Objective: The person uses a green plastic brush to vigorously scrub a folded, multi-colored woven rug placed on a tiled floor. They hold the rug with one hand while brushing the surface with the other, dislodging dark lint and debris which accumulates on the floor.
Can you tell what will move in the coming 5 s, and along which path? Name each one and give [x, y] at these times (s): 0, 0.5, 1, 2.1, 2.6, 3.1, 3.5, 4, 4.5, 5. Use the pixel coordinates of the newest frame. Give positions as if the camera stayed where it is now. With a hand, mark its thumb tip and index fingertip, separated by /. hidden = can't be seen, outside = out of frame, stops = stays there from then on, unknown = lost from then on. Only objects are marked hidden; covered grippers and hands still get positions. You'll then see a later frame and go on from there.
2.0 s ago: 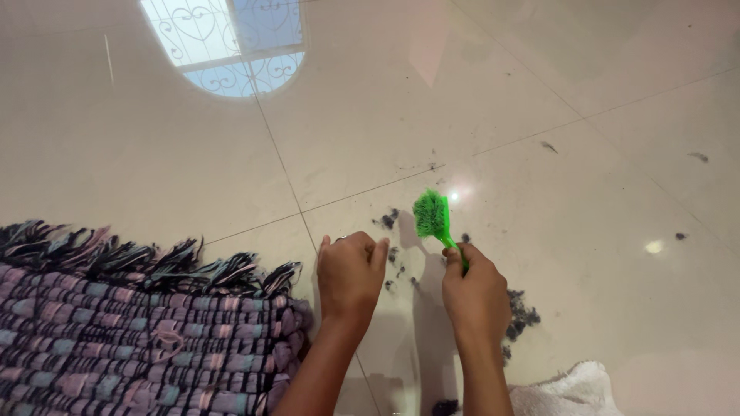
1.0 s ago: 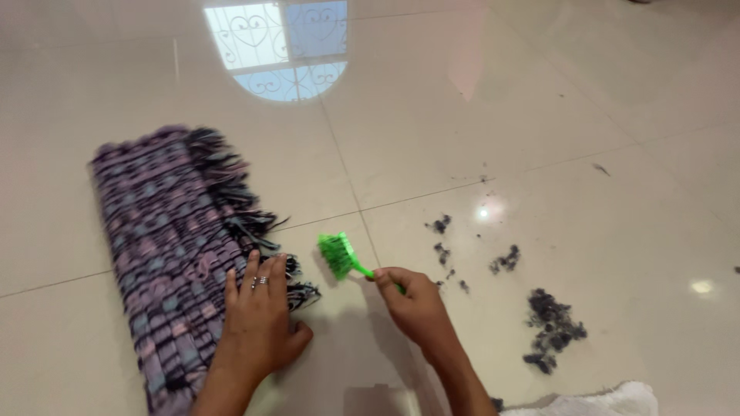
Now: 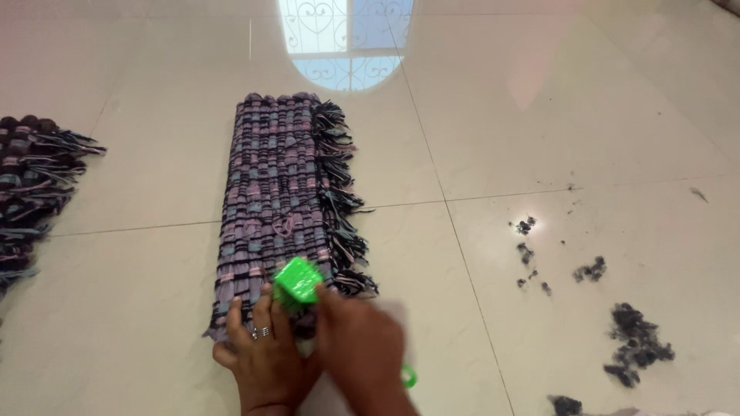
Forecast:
green plastic scrub brush: [310, 289] [327, 290] [357, 277] [345, 296] [418, 263] [447, 268] [418, 272] [440, 269] [443, 268] [428, 265]
right hand: [321, 307]/[317, 286] [347, 309]/[342, 285] [369, 293]/[367, 274] [362, 317]/[356, 286] [416, 285]/[426, 266] [444, 277]/[453, 264] [420, 287]/[427, 277] [437, 278]/[443, 265] [437, 276]/[446, 263] [432, 287]/[435, 267]

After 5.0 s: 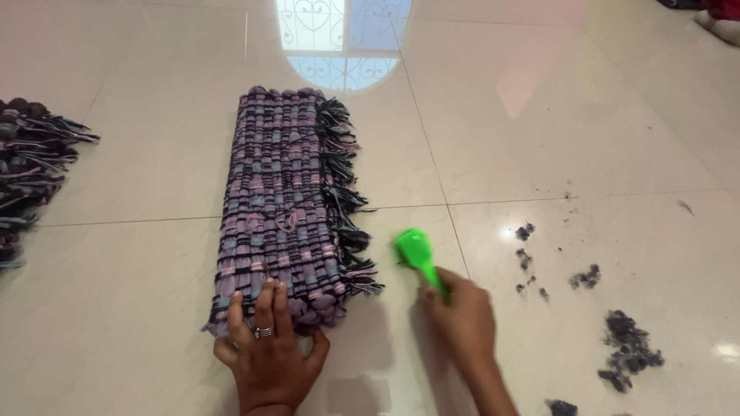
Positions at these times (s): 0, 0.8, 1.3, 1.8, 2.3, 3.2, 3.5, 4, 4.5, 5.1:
green plastic scrub brush: [427, 268] [380, 241] [429, 244] [404, 242] [373, 249] [394, 232] [346, 250] [319, 271] [316, 270] [309, 273]
right hand: [430, 290]/[433, 271] [374, 290]/[385, 248] [435, 268]/[439, 249] [436, 257]/[438, 248] [393, 276]/[403, 261] [406, 265]/[415, 247] [388, 271]/[391, 263] [350, 295]/[357, 280] [351, 297]/[360, 287] [345, 299]/[356, 291]

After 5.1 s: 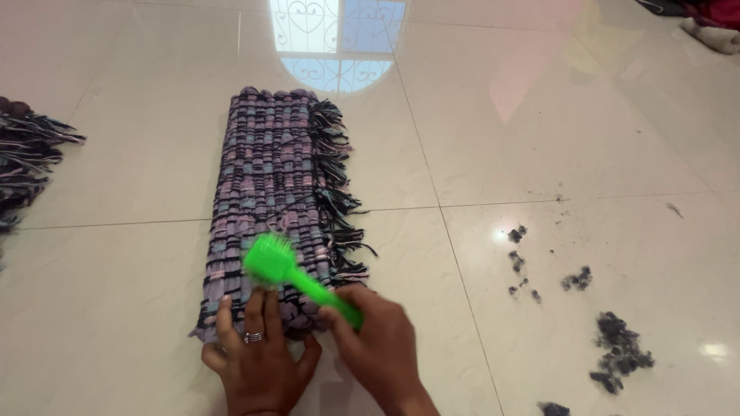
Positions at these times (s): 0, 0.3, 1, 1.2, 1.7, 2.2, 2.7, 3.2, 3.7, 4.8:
green plastic scrub brush: [298, 278] [412, 251] [400, 238] [299, 283] [305, 275] [308, 275] [361, 246] [368, 256] [393, 241] [333, 280]
left hand: [308, 336]/[270, 291] [309, 337]/[270, 289] [311, 338]/[273, 290] [310, 336]/[271, 291] [308, 338]/[270, 292] [309, 340]/[272, 291] [307, 339]/[269, 292] [310, 340]/[273, 291] [310, 340]/[274, 291] [313, 339]/[292, 295]
right hand: [334, 304]/[346, 296] [419, 275]/[431, 271] [411, 270]/[422, 267] [319, 315]/[333, 300] [330, 303]/[342, 295] [341, 299]/[353, 291] [377, 283]/[391, 273] [373, 287]/[383, 280] [401, 273]/[409, 259] [352, 314]/[358, 284]

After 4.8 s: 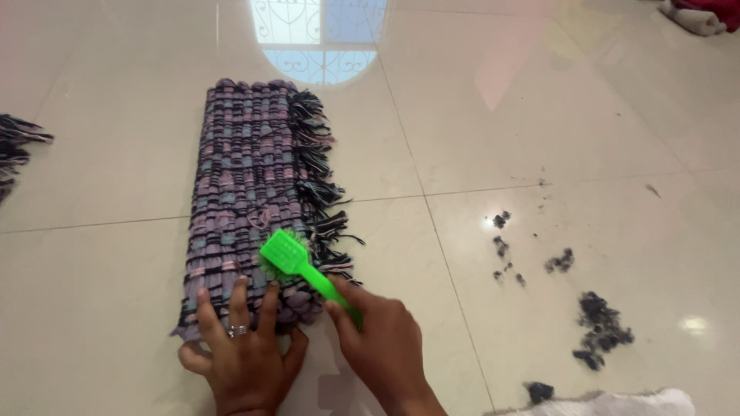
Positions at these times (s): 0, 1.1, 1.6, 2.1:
green plastic scrub brush: [310, 273] [322, 229] [360, 220] [415, 207]
folded purple woven rug: [247, 203] [252, 230] [252, 235] [256, 238]
left hand: [295, 333]/[271, 290] [261, 270]/[240, 283] [283, 290]/[232, 214] [277, 292]/[230, 217]
right hand: [331, 305]/[336, 276] [339, 267]/[348, 237] [370, 259]/[382, 229] [430, 249]/[439, 225]

